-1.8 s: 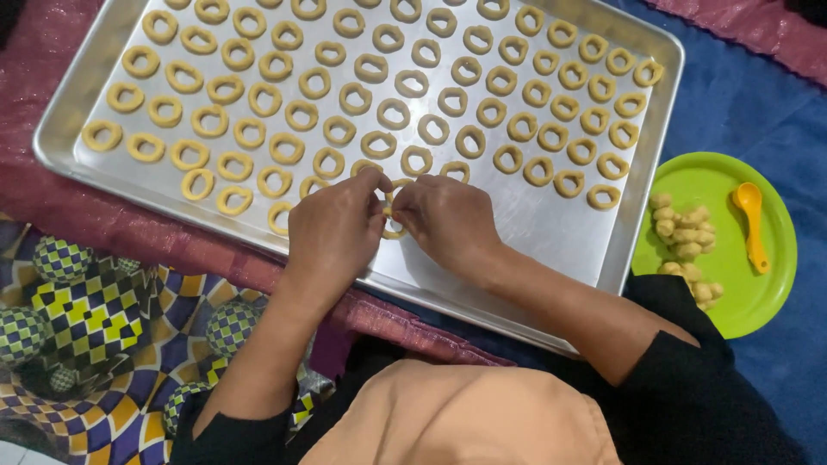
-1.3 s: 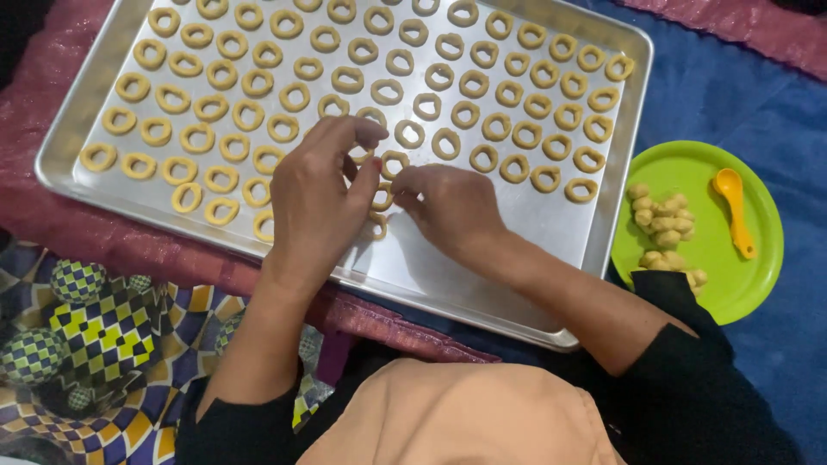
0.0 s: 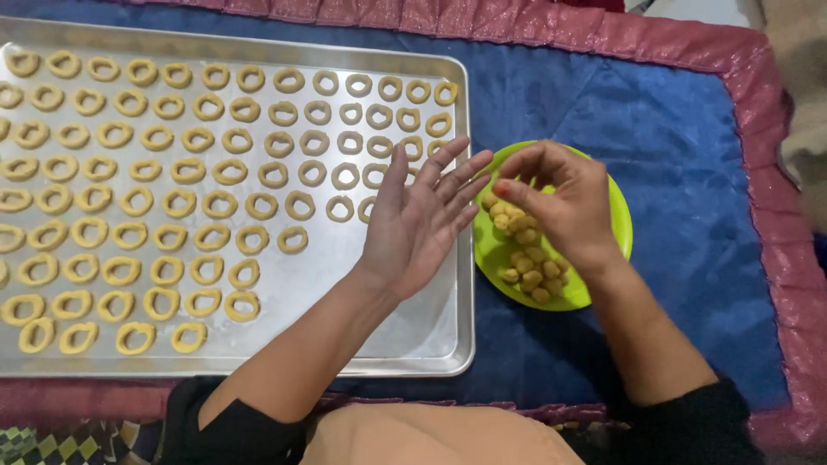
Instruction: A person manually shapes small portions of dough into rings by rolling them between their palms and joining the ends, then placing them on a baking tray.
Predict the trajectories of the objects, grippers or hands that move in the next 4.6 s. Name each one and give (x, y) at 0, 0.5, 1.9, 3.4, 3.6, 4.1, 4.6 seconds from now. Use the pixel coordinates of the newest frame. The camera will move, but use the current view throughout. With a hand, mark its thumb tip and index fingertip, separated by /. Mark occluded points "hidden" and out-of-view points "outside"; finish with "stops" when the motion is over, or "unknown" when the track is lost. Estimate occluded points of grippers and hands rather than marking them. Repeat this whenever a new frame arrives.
yellow dough piece: (507, 185) (385, 229) hidden (390, 224) (407, 221) (389, 228) (397, 229)
left hand: (395, 146)/(471, 137) (305, 148)/(417, 101) (318, 151)/(429, 116) (317, 151)/(434, 114) (319, 150)/(433, 116) (321, 151)/(437, 117) (327, 144)/(439, 120)
right hand: (494, 191)/(501, 170) (391, 359)/(379, 248) (391, 359)/(370, 254) (395, 333)/(394, 210) (403, 317)/(401, 188) (398, 336)/(389, 218) (392, 358)/(371, 257)

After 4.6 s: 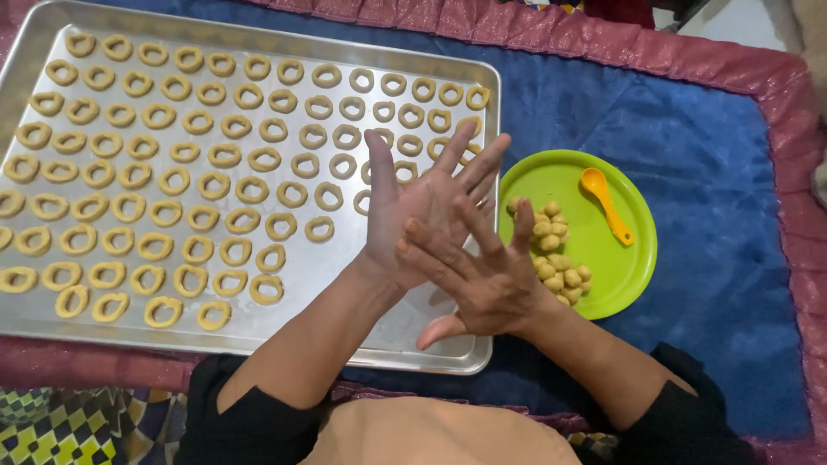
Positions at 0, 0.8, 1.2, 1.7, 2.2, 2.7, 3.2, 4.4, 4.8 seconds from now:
yellow dough piece: (429, 222) (442, 225) (451, 234) (462, 245) (476, 169) (494, 177) (489, 191) (245, 315) (245, 322)
left hand: (370, 134)/(477, 119) (376, 136)/(489, 124) (372, 136)/(477, 119) (426, 147)/(498, 134) (473, 157)/(488, 161) (475, 164)/(475, 148) (478, 188)/(488, 174) (241, 312)/(246, 287) (235, 313)/(240, 292)
right hand: (414, 348)/(401, 247) (438, 315)/(434, 192) (406, 352)/(401, 243) (454, 217)/(459, 207) (468, 201)/(479, 169) (518, 171)/(517, 152) (503, 178)/(505, 164) (264, 304)/(265, 298) (261, 306)/(257, 305)

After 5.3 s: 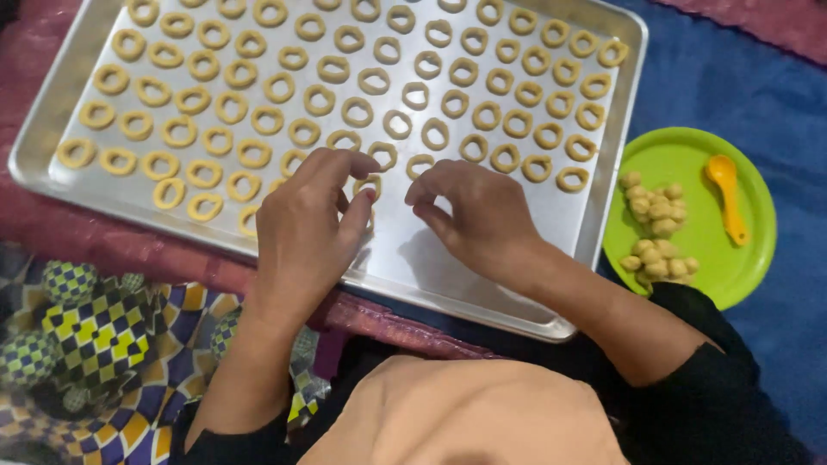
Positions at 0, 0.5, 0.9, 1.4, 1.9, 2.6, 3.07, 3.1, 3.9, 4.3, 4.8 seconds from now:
yellow dough piece: hidden (642, 197) (677, 171) (591, 154) (612, 162) (568, 176) (599, 167) (580, 173) (580, 168) (576, 169) (571, 170)
left hand: (364, 194)/(373, 170) (677, 143)/(679, 111) (632, 121)/(644, 113) (533, 65)/(637, 50) (543, 78)/(647, 58) (538, 76)/(648, 55) (536, 72)/(654, 63) (538, 72)/(653, 63) (546, 77)/(660, 75) stops
right hand: (420, 205)/(418, 194) (639, 202)/(633, 184) (678, 170)/(679, 158) (572, 263)/(589, 144) (586, 250)/(622, 129) (543, 291)/(558, 183) (557, 282)/(585, 164) (553, 290)/(580, 174) (550, 280)/(582, 158) (545, 282)/(566, 165) (541, 295)/(565, 178)

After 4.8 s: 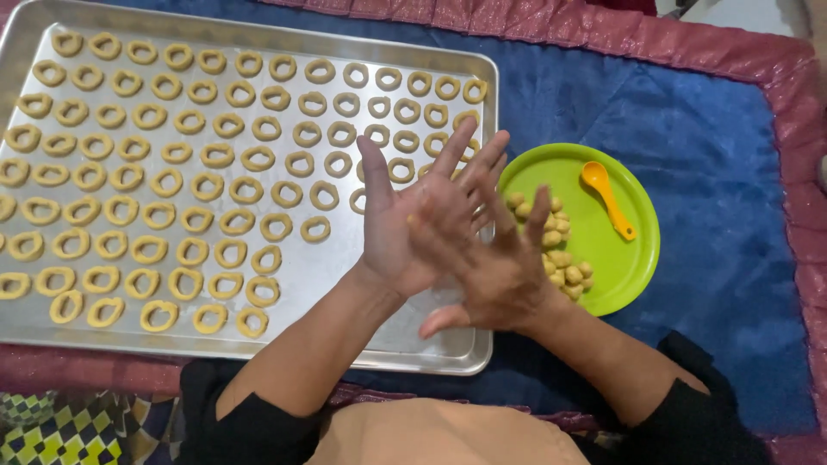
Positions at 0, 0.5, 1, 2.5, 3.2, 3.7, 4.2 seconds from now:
yellow dough piece: (417, 216) (414, 217) (427, 212) hidden hidden (448, 162) (437, 165)
left hand: (363, 141)/(476, 118) (368, 143)/(477, 121) (367, 134)/(478, 115) (367, 136)/(482, 118) (426, 145)/(495, 131) (446, 144)/(465, 150) (422, 123)/(443, 126)
right hand: (418, 337)/(413, 225) (422, 325)/(417, 211) (421, 307)/(423, 188) (415, 328)/(406, 223) (447, 203)/(450, 192) (431, 205)/(442, 169) (443, 192)/(453, 166)

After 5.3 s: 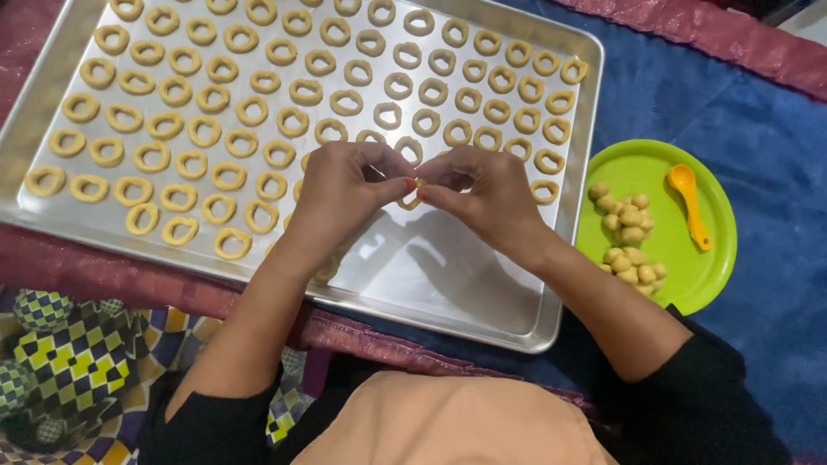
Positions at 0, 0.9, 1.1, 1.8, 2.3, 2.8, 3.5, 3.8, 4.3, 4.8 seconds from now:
yellow dough piece: (411, 194) (386, 211) (387, 212) (389, 212) (391, 211) (385, 211) (387, 207) (395, 209) stops
left hand: (411, 189)/(410, 177) (375, 200)/(381, 189) (373, 199)/(382, 187) (370, 186)/(383, 173) (380, 189)/(388, 190) (370, 188)/(378, 187) (373, 192)/(373, 196) (390, 175)/(392, 160) (635, 173)/(633, 130) (638, 198)/(641, 145)
right hand: (417, 193)/(417, 175) (399, 206)/(393, 203) (404, 204)/(398, 198) (412, 193)/(410, 185) (413, 194)/(407, 187) (396, 203)/(407, 200) (401, 197)/(404, 197) (469, 166)/(472, 162) (614, 221)/(614, 206) (642, 192)/(647, 190)

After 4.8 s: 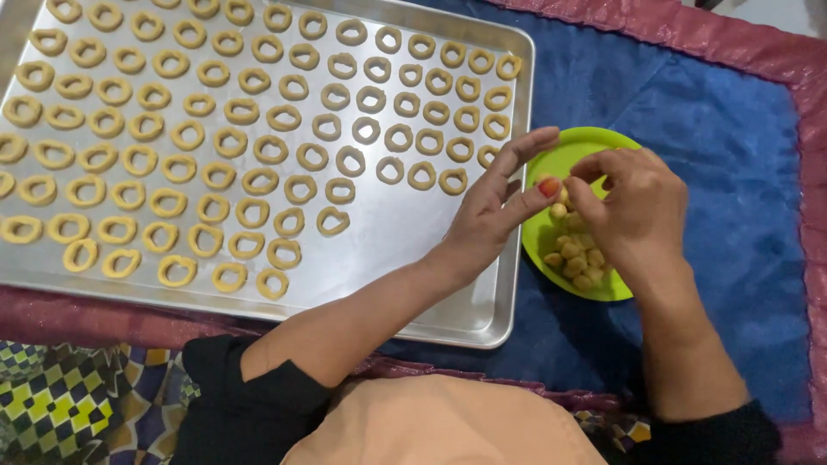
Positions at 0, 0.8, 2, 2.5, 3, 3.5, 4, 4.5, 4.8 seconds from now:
yellow dough piece: (565, 192) (438, 199) (467, 187) (429, 208) (480, 191) (445, 179) (446, 185) (447, 190) hidden
left hand: (553, 188)/(556, 135) (379, 102)/(477, 69) (396, 109)/(506, 94) (388, 107)/(490, 93) (397, 106)/(525, 96) (391, 99)/(502, 85) (390, 100)/(509, 96) stops
right hand: (574, 180)/(580, 178) (422, 327)/(426, 217) (445, 272)/(469, 152) (424, 320)/(426, 209) (486, 262)/(488, 133) (443, 288)/(442, 175) (439, 304)/(431, 198) (441, 285)/(445, 172) (433, 296)/(435, 185)

